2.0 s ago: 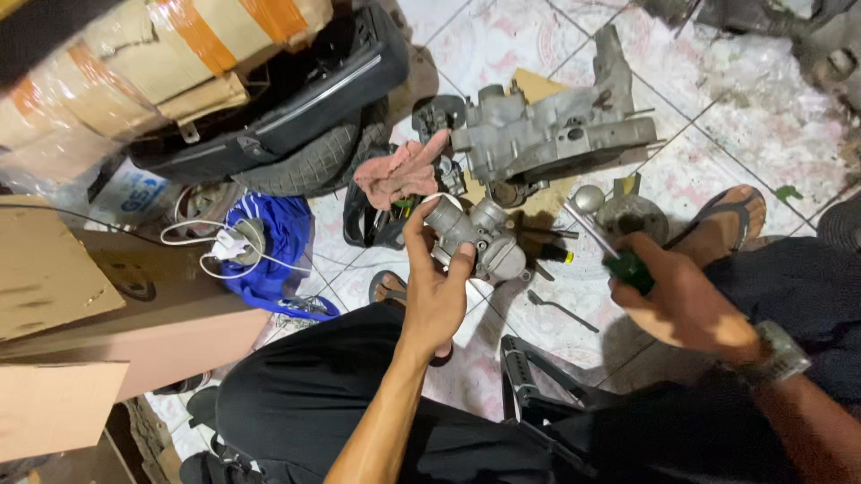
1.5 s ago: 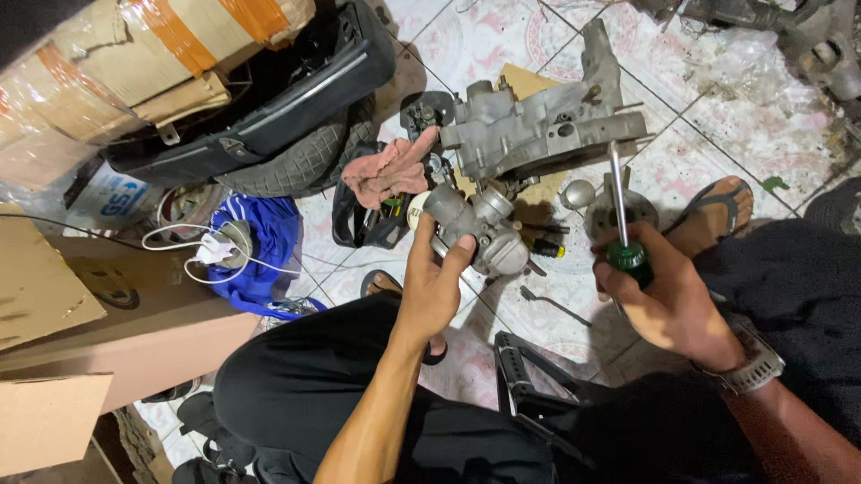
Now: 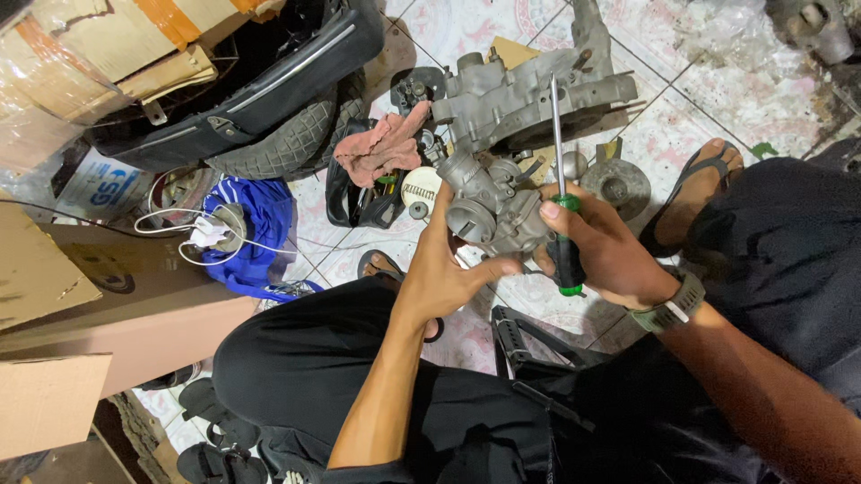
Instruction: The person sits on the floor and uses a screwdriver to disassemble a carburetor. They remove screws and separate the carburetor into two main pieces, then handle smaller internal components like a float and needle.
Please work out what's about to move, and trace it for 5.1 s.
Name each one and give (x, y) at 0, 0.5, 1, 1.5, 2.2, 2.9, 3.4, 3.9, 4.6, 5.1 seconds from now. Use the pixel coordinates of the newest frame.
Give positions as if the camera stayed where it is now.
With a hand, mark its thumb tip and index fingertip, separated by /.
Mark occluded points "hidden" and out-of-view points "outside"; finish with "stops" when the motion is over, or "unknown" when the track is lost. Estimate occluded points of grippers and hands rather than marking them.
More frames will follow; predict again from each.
grey metal carburetor: (494, 204) (505, 204) (495, 215) (434, 193) (329, 225) (349, 236) (358, 222) (355, 235) (389, 238) (434, 245)
green and black handled screwdriver: (562, 196) (569, 191) (552, 202) (594, 168) (513, 201) (484, 199) (476, 197) (482, 193) (462, 161) (567, 159)
left hand: (508, 269)/(447, 172) (480, 217)/(476, 183) (447, 190)/(466, 173) (391, 178)/(420, 165) (336, 229)/(312, 218) (357, 244)/(338, 235) (363, 227)/(350, 221) (362, 240)/(345, 232) (423, 253)/(375, 215) (475, 278)/(397, 204)
right hand: (544, 209)/(529, 215) (555, 196)/(540, 209) (544, 206)/(537, 226) (576, 171)/(559, 193) (511, 225)/(512, 225) (480, 203)/(484, 201) (473, 204)/(480, 202) (475, 198)/(485, 198) (452, 176)/(452, 169) (559, 190)/(546, 153)

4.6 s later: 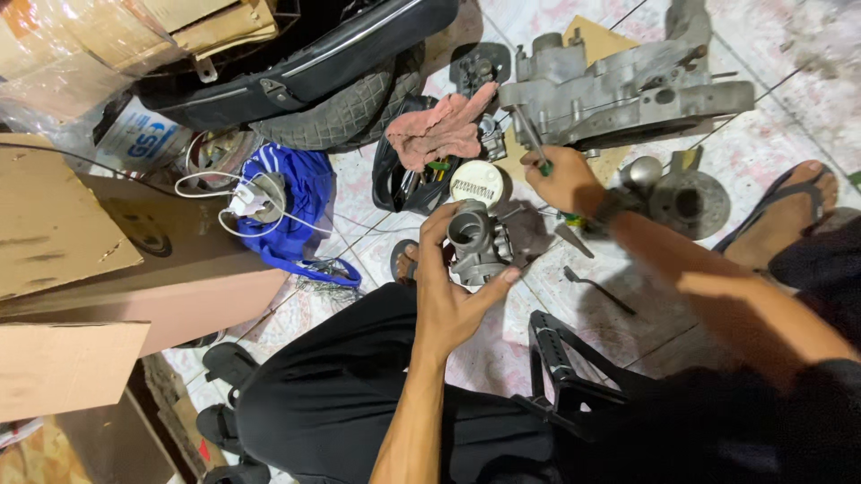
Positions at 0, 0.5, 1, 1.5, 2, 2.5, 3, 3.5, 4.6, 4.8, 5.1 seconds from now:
grey metal carburetor: (478, 246) (545, 269) (554, 225) (542, 203) (543, 204) (537, 203) (532, 207) (540, 194) (548, 198) (581, 208) (606, 196)
green and black handled screwdriver: (540, 155) (719, 184) (751, 222) (662, 280) (655, 285) (651, 288) (639, 288) (658, 264) (728, 234) (682, 231) (692, 208)
left hand: (517, 269)/(464, 218) (592, 315)/(505, 213) (568, 237)/(518, 180) (510, 185)/(531, 166) (510, 185)/(529, 168) (540, 191)/(512, 161) (529, 201)/(522, 189) (513, 179)/(514, 156) (511, 167)/(516, 159) (537, 169)/(554, 177) (573, 178)/(576, 177)
right hand: (526, 171)/(525, 162) (707, 222)/(684, 171) (739, 263)/(722, 218) (690, 318)/(661, 271) (682, 320)/(646, 278) (679, 316)/(639, 285) (658, 325)/(632, 275) (664, 296)/(676, 260) (710, 263)/(725, 220) (623, 283)/(651, 195) (635, 241)/(658, 186)

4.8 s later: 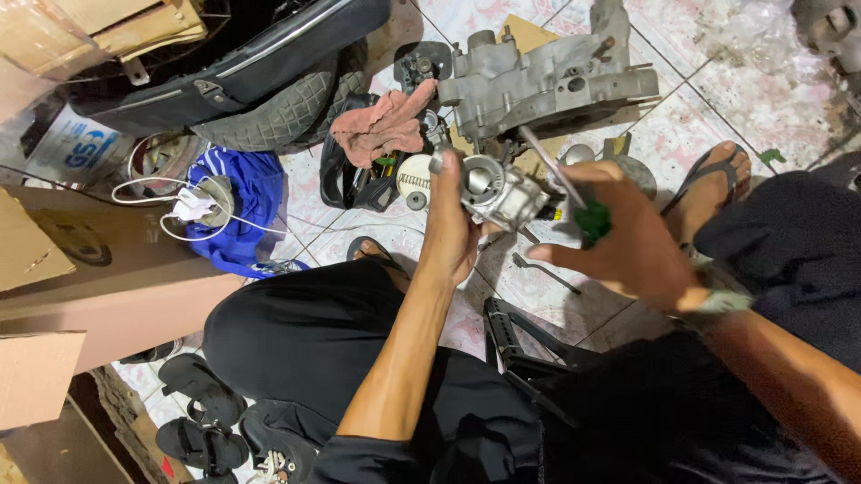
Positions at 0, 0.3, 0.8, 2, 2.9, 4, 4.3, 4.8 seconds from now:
grey metal carburetor: (495, 190) (518, 178) (505, 184) (454, 168) (451, 174) (457, 172) (460, 173) (469, 175)
green and black handled screwdriver: (581, 206) (593, 186) (575, 198) (546, 255) (546, 241) (556, 239) stops
left hand: (449, 154)/(472, 163) (480, 161)/(492, 162) (470, 152)/(484, 148) (418, 155)/(416, 128) (409, 164)/(402, 142) (417, 162)/(416, 137) (423, 163)/(425, 141) (433, 166)/(441, 150)
right hand: (533, 256)/(556, 175) (546, 219)/(565, 167) (545, 218)/(545, 192) (550, 282)/(533, 247) (543, 261)/(530, 219) (559, 263)/(566, 233) (558, 266)/(556, 228) (556, 244)/(559, 238)

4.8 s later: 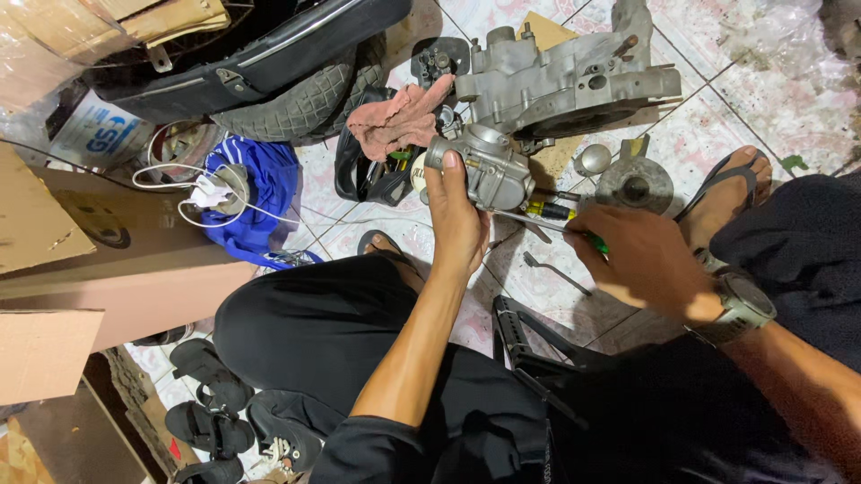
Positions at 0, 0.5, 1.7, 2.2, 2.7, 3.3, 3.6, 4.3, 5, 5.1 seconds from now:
grey metal carburetor: (484, 167) (486, 168) (463, 193) stops
left hand: (449, 157)/(456, 141) (449, 154)/(451, 138) (417, 179)/(459, 146) (427, 180)/(465, 149) (435, 180)/(466, 148) (424, 177)/(454, 144) (426, 174)/(456, 143) (426, 176)/(457, 145) (430, 177)/(470, 158) (428, 174)/(468, 155)
right hand: (570, 238)/(573, 233) (572, 239)/(575, 233) (577, 241)/(592, 246) (573, 241)/(589, 250) (562, 244)/(593, 259) (570, 235)/(562, 250) (567, 235)/(559, 255) (567, 242)/(562, 241) (565, 247)/(566, 252) (568, 235)/(554, 244)

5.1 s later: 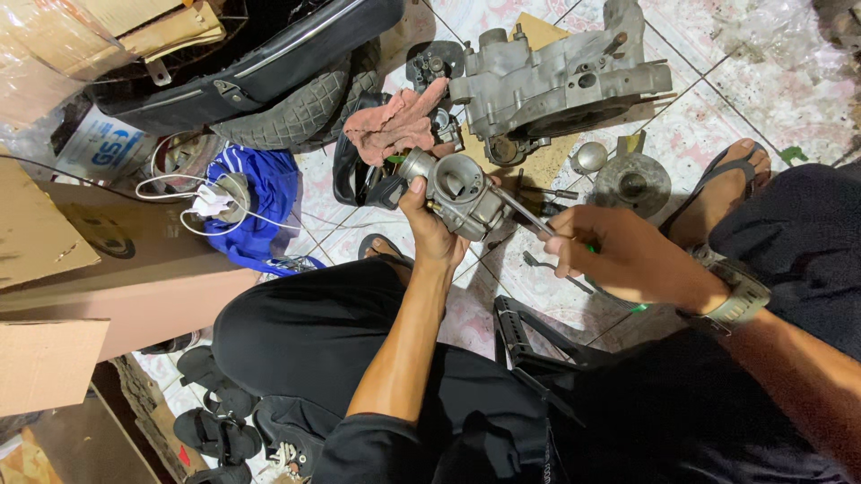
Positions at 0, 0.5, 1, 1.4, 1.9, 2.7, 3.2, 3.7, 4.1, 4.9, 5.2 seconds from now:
grey metal carburetor: (457, 192) (457, 192) (455, 192) (453, 192) (465, 198) (498, 216) (500, 215) (499, 216) (497, 215) (341, 189) (335, 201)
green and black handled screwdriver: (566, 245) (566, 243) (568, 246) (567, 245) (584, 220) (577, 225) (576, 225) (574, 226) (573, 225) (481, 184) (472, 171)
left hand: (418, 177)/(458, 157) (415, 177)/(447, 151) (415, 178)/(444, 148) (410, 173)/(455, 153) (425, 178)/(472, 164) (467, 202)/(489, 172) (470, 202)/(492, 171) (469, 200)/(492, 168) (466, 201)/(490, 169) (291, 186)/(320, 157) (285, 196)/(320, 177)
right hand: (555, 234)/(543, 243) (557, 237)/(549, 242) (563, 233)/(554, 246) (559, 235)/(555, 249) (552, 211)/(537, 210) (545, 216)/(537, 228) (542, 218)/(541, 236) (544, 220)/(542, 232) (546, 219)/(541, 234) (457, 183)/(463, 176) (457, 171)/(460, 173)

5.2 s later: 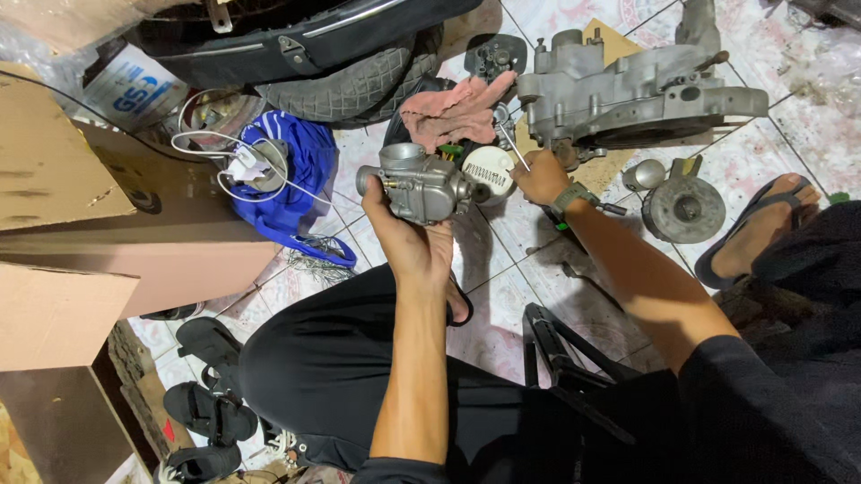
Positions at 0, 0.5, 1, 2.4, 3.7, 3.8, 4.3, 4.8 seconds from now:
grey metal carburetor: (417, 184) (445, 193) (495, 198) (531, 196) stops
green and black handled screwdriver: (530, 173) (548, 169) (625, 225) (655, 239) (656, 241) (658, 235) stops
left hand: (371, 171)/(401, 156) (407, 185)/(430, 176) (491, 208)/(481, 194) (524, 205)/(511, 197) stops
right hand: (515, 172)/(516, 174) (531, 165)/(532, 176) (625, 233)/(606, 217) (640, 245)/(621, 228) (628, 245)/(635, 237) (633, 241)/(631, 238) (639, 238)/(644, 236) (635, 238)/(640, 238)

